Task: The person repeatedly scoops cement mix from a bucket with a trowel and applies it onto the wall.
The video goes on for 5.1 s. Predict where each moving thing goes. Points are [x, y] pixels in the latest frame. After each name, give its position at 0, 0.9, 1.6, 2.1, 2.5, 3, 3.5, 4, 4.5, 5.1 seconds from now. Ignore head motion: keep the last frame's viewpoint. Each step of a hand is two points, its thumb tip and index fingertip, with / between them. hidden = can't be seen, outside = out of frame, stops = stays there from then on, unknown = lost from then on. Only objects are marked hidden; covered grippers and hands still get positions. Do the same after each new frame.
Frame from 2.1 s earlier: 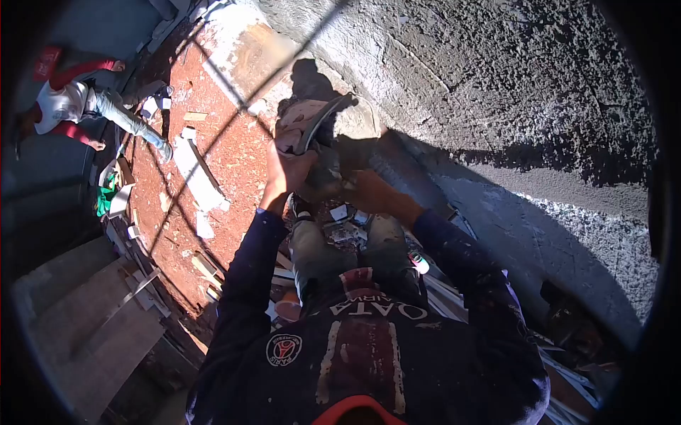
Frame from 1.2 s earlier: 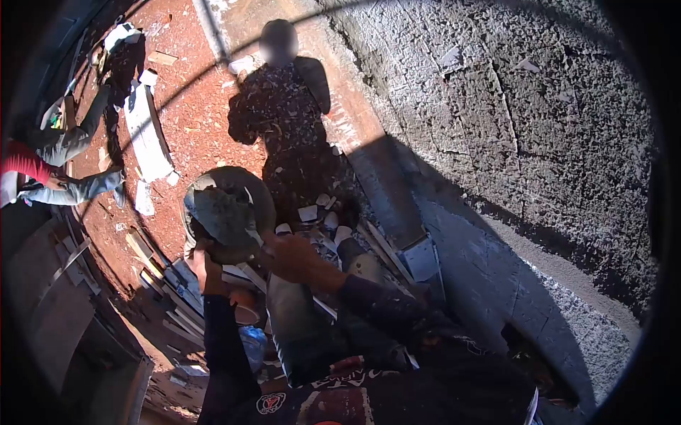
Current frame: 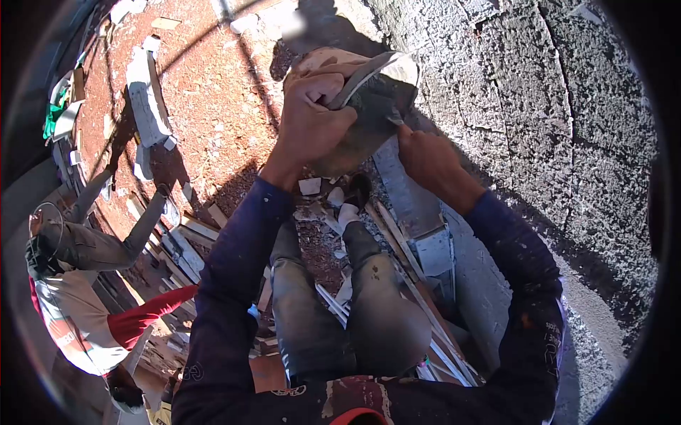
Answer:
pointed metal trowel with wooden handle: [385, 113] [209, 210] [380, 190] [245, 223] [201, 295] [190, 278] [280, 210] [413, 128] [381, 198] [271, 249]
cement-coated orange bucket: [351, 108] [206, 178] [283, 193] [267, 180] [130, 209] [103, 238] [240, 179] [230, 244] [312, 212] [243, 247]
left hand: [346, 112]/[348, 101] [177, 208]/[177, 202] [255, 213]/[249, 200] [216, 188]/[217, 147] [93, 207]/[73, 129] [143, 288]/[122, 291] [204, 204]/[195, 199] [209, 265]/[207, 266] [279, 224]/[279, 222] [218, 247]/[200, 249]
right hand: [405, 152]/[405, 139] [247, 235]/[248, 219] [396, 227]/[400, 224] [284, 281]/[294, 265] [250, 357]/[274, 346] [210, 341]/[212, 301] [305, 261]/[322, 240] [420, 144]/[421, 145] [419, 235]/[421, 222] [288, 294]/[298, 272]

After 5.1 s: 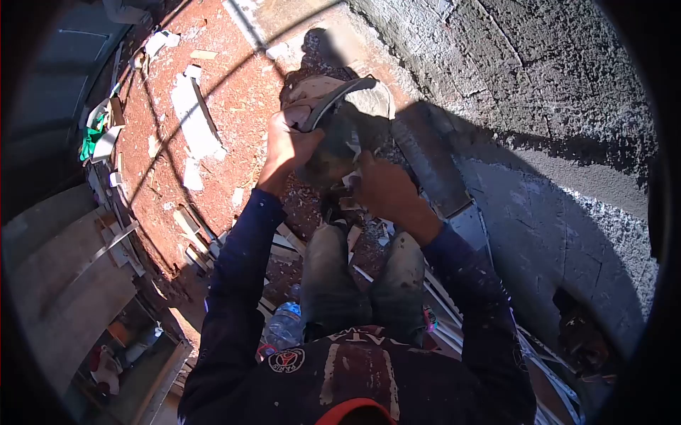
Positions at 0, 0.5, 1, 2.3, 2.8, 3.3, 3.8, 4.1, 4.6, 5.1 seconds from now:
pointed metal trowel with wooden handle: [349, 147] [382, 149] [387, 190] [464, 109] [392, 136] [261, 187] [159, 11] [132, 25] [63, 66] [210, 35]
cement-coated orange bucket: [338, 127] [360, 130] [396, 147] [335, 208] [378, 135] [223, 74] [190, 129] [142, 124] [140, 106] [146, 71]
left hand: [320, 133]/[310, 132] [333, 130]/[333, 120] [377, 160]/[363, 156] [318, 214]/[315, 216] [355, 150]/[354, 138] [134, 104]/[145, 79] [108, 136]/[122, 102] [76, 160]/[87, 118] [59, 146]/[58, 96] [65, 127]/[67, 84]
right hand: [363, 179]/[367, 165] [402, 183]/[403, 176] [403, 214]/[398, 200] [472, 129]/[474, 131] [423, 180]/[425, 163] [348, 249]/[354, 223] [314, 121]/[300, 24] [273, 239]/[296, 197] [255, 297]/[273, 259] [323, 202]/[331, 138]

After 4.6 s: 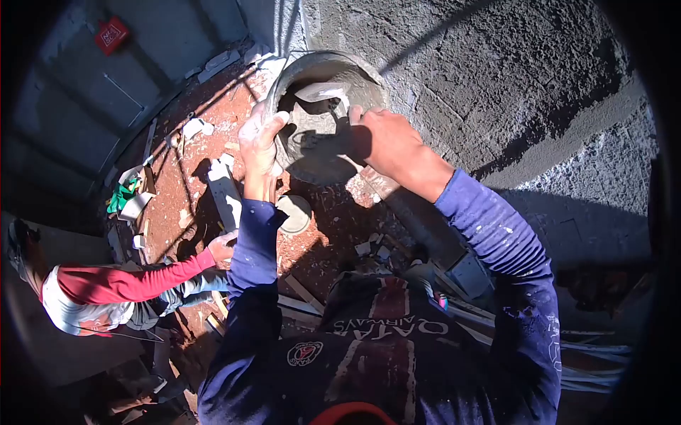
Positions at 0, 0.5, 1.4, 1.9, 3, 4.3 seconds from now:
pointed metal trowel with wooden handle: [332, 96] [343, 108] [363, 145] [306, 153] [441, 173] [299, 227]
cement-coated orange bucket: [328, 117] [332, 110] [348, 111] [311, 119] [226, 268] hidden
left hand: [283, 115]/[280, 100] [291, 111]/[288, 99] [323, 128]/[291, 128] [273, 139]/[265, 140] [222, 299]/[216, 308] [350, 342]/[344, 338]
right hand: [360, 156]/[363, 151] [370, 152]/[370, 138] [378, 141]/[392, 148] [307, 175]/[316, 183] [446, 181]/[447, 183] [302, 229]/[305, 226]

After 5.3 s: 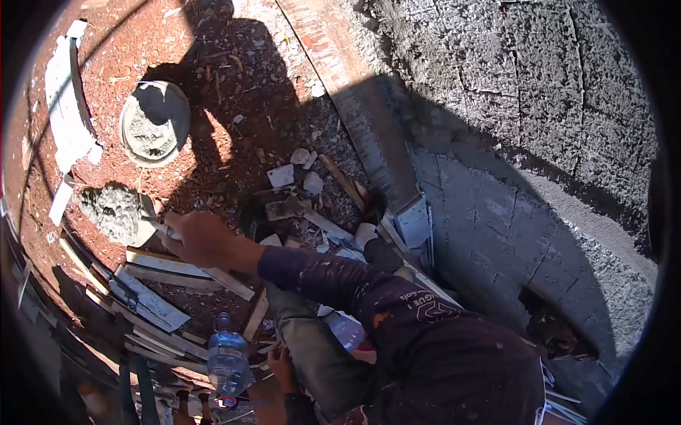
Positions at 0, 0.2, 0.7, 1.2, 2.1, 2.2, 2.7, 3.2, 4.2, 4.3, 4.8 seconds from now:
pointed metal trowel with wooden handle: [132, 218] [262, 248] [484, 124] [163, 127] [134, 198] [184, 221] [533, 94] [152, 106] [147, 102] [148, 89] [141, 138]
left hand: [285, 348]/[279, 343] [293, 349]/[287, 346] [304, 329]/[298, 326] [283, 368]/[279, 366] [270, 356]/[268, 353] [274, 356]/[271, 351] [319, 364]/[304, 361] [287, 363]/[282, 359] [197, 286]/[196, 282] [169, 249]/[166, 244] [133, 157]/[130, 150]
right hand: [170, 244]/[176, 228] [313, 267]/[306, 256] [499, 164]/[499, 156] [171, 124]/[181, 115] [175, 229]/[187, 217] [242, 247]/[245, 237] [546, 120]/[538, 130] [156, 96]/[166, 93] [173, 110]/[176, 99] [167, 99]/[168, 90] [143, 142]/[144, 143]

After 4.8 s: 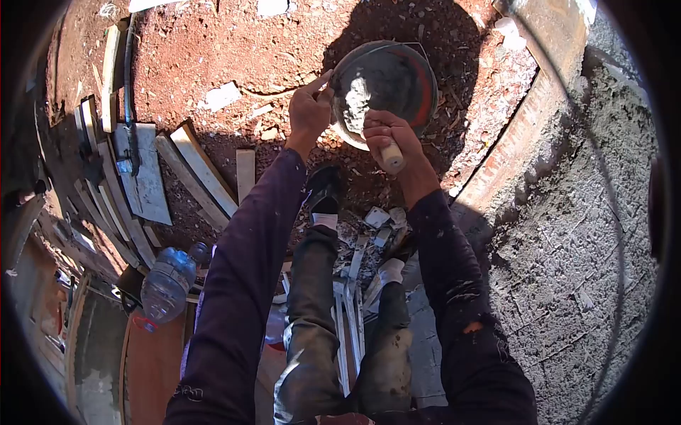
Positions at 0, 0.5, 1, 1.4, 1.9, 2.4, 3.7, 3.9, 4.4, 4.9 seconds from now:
pointed metal trowel with wooden handle: [381, 108] [380, 89] [418, 117] [401, 144] [419, 184] [547, 325] [423, 132] [484, 215] [515, 282] [515, 181]
cement-coated orange bucket: [383, 93] [380, 94] [385, 102] [381, 106] [381, 106] [381, 106] [402, 117] [380, 107] [455, 161] [492, 175]
left hand: [332, 89]/[332, 73] [332, 88]/[334, 72] [338, 118]/[335, 102] [329, 152]/[324, 135] [302, 302]/[303, 291] [317, 333]/[312, 323] [347, 108]/[338, 87] [316, 94]/[318, 89] [390, 158]/[388, 156] [456, 158]/[455, 147]
right hand: [377, 114]/[377, 117] [398, 97]/[400, 97] [427, 140]/[434, 142] [405, 179]/[410, 176] [410, 234]/[419, 224] [538, 334]/[530, 333] [419, 171]/[423, 164] [478, 252]/[472, 249] [510, 299]/[503, 303] [510, 197]/[510, 198]

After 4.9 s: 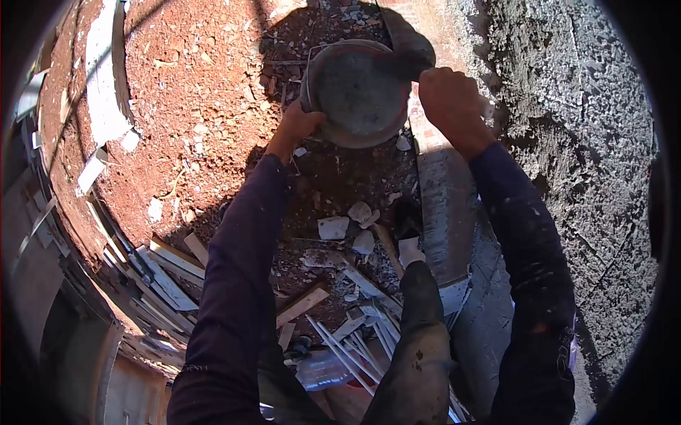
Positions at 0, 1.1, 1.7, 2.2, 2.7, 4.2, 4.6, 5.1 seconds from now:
pointed metal trowel with wooden handle: [406, 66] [397, 120] [524, 139] [376, 117] [375, 103] outside hidden hidden
cement-coated orange bucket: [356, 93] [411, 93] [393, 75] [371, 63] [375, 49] hidden hidden hidden
left hand: [324, 115]/[322, 104] [314, 127]/[299, 117] [322, 111]/[318, 100] [346, 113]/[337, 83] [306, 109]/[311, 98] outside outside [186, 76]/[181, 61]
right hand: [423, 91]/[428, 92] [435, 169]/[439, 171] [550, 192]/[551, 196] [383, 146]/[385, 138] [387, 141]/[398, 140] [587, 90]/[574, 99] outside unknown

